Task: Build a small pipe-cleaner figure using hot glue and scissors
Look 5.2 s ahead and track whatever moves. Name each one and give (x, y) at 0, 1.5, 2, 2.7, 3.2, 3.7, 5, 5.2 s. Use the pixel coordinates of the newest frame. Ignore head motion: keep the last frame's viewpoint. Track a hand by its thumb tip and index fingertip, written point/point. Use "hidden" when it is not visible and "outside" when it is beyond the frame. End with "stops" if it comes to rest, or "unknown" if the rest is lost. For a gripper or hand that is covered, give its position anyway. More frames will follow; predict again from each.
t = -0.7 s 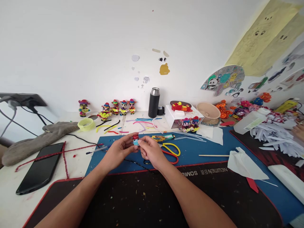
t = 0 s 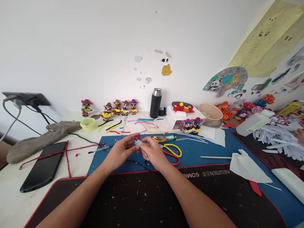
left hand: (141, 146)/(141, 134) (141, 145)/(140, 133) (141, 144)/(140, 132) (140, 141)/(141, 133) stops

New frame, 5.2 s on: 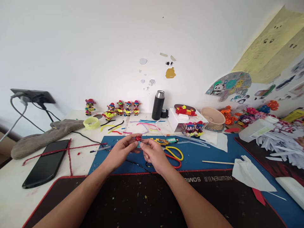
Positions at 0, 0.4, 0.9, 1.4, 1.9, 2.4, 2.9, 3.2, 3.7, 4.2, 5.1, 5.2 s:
left hand: (141, 140)/(143, 135) (141, 141)/(142, 135) (142, 151)/(144, 135) (141, 145)/(142, 132) stops

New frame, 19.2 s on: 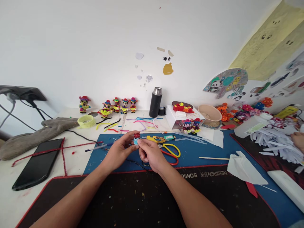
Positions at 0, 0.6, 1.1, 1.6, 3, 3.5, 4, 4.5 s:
small red and light-blue pipe-cleaner figure: (136, 139) (136, 139) (136, 140) (135, 139) (137, 141) (137, 141) (133, 137) (134, 148)
left hand: (138, 144)/(139, 132) (138, 143)/(138, 132) (135, 144)/(139, 132) (136, 143)/(137, 131) (137, 145)/(139, 134) (137, 146)/(139, 134) (135, 142)/(135, 131) (133, 151)/(137, 144)
right hand: (137, 139)/(138, 149) (136, 140)/(137, 148) (134, 141)/(138, 148) (138, 138)/(140, 148) (140, 135)/(142, 148) (139, 137)/(142, 148) (142, 135)/(140, 141) (145, 132)/(141, 138)

